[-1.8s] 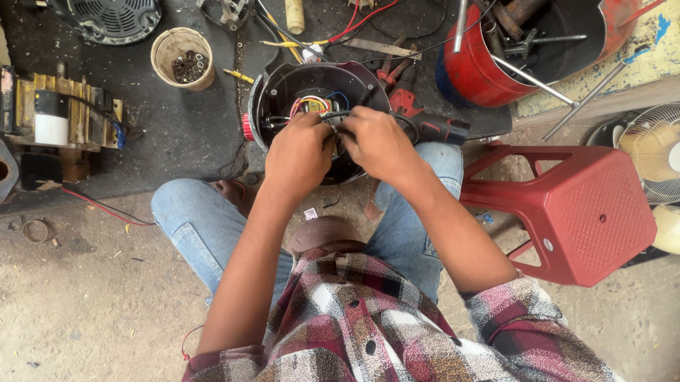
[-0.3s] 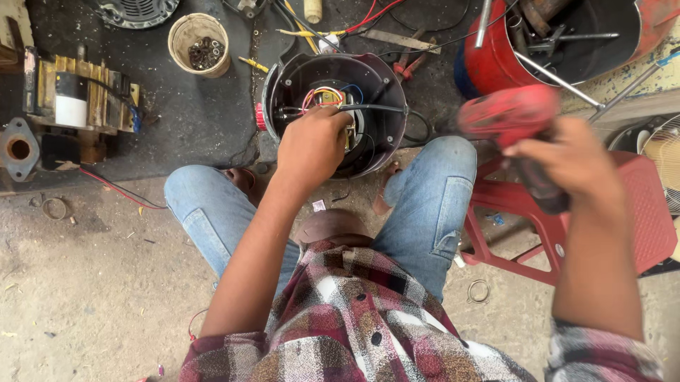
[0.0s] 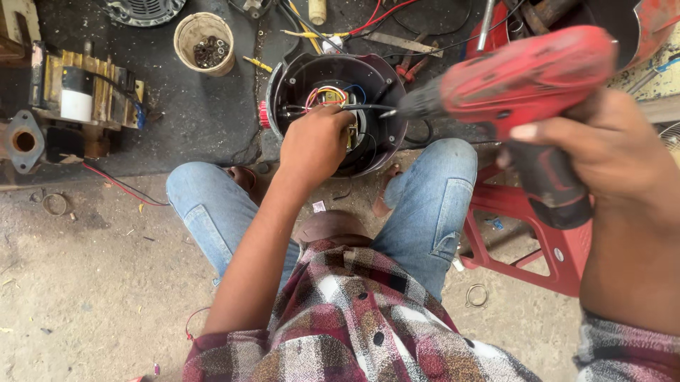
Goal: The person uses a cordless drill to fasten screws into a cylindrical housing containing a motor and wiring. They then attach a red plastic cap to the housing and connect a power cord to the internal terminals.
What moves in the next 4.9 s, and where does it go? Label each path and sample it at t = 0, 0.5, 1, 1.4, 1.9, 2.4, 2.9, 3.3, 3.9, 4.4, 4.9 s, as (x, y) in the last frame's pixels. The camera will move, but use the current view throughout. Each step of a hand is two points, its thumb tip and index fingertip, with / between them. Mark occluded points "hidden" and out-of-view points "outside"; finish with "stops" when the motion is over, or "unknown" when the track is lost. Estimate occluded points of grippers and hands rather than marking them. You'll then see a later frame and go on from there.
red and black cordless drill: (528, 106) (463, 105) (428, 94) (429, 100) (460, 122) (517, 141) (425, 105) (439, 118) stops
thin black wire with connector: hidden hidden hidden hidden hidden hidden (351, 186) (374, 188) (397, 154) (401, 154) (361, 158)
left hand: (343, 130)/(351, 121) (342, 129)/(351, 121) (343, 129)/(352, 122) (344, 129)/(353, 124) (350, 132)/(350, 124) (351, 129)/(349, 122) (340, 214)/(328, 194) (368, 219)/(367, 202) (336, 186)/(340, 174) (340, 173)/(348, 161) (351, 163)/(350, 153)
right hand: (523, 133)/(512, 109) (449, 133)/(441, 125) (429, 128)/(426, 89) (425, 135)/(430, 99) (449, 154)/(448, 128) (496, 161)/(515, 134) (430, 127)/(423, 100) (426, 165)/(424, 141) (433, 152)/(448, 135) (418, 158)/(427, 150) (369, 159)/(372, 152)

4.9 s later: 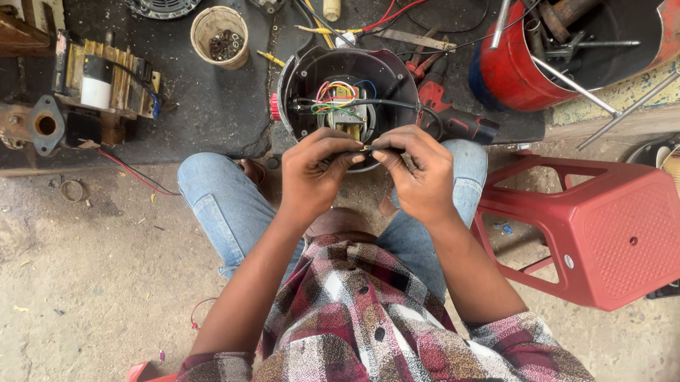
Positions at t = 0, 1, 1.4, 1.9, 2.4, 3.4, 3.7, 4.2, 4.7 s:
thin black wire with connector: (368, 150) (365, 146) (364, 145) (363, 149) (362, 148) (422, 140) hidden hidden hidden
left hand: (358, 154)/(357, 145) (356, 154)/(357, 128) (354, 153)/(356, 127) (356, 155)/(360, 122) (356, 153)/(353, 109) (304, 111)/(277, 77) (298, 123)/(260, 87) (324, 183)/(292, 155) (149, 40)/(117, 22)
right hand: (376, 152)/(379, 144) (381, 144)/(383, 137) (378, 146)/(379, 137) (379, 144)/(375, 139) (374, 152)/(371, 144) (421, 146)/(432, 126) (420, 154)/(440, 124) (430, 151)/(434, 149) (390, 191)/(398, 178)

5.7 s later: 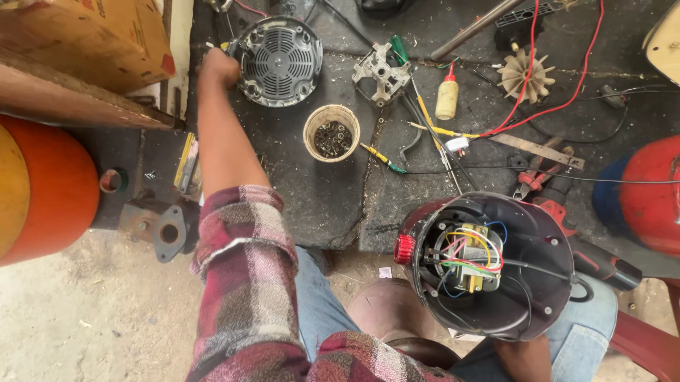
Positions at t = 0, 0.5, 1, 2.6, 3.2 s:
black power cord with plug: (340, 19) hidden hidden (400, 193) (400, 193)
right hand: (496, 332)/(499, 310) (490, 321)/(505, 313) (491, 329)/(504, 313) (502, 340)/(515, 322) (502, 342)/(517, 324)

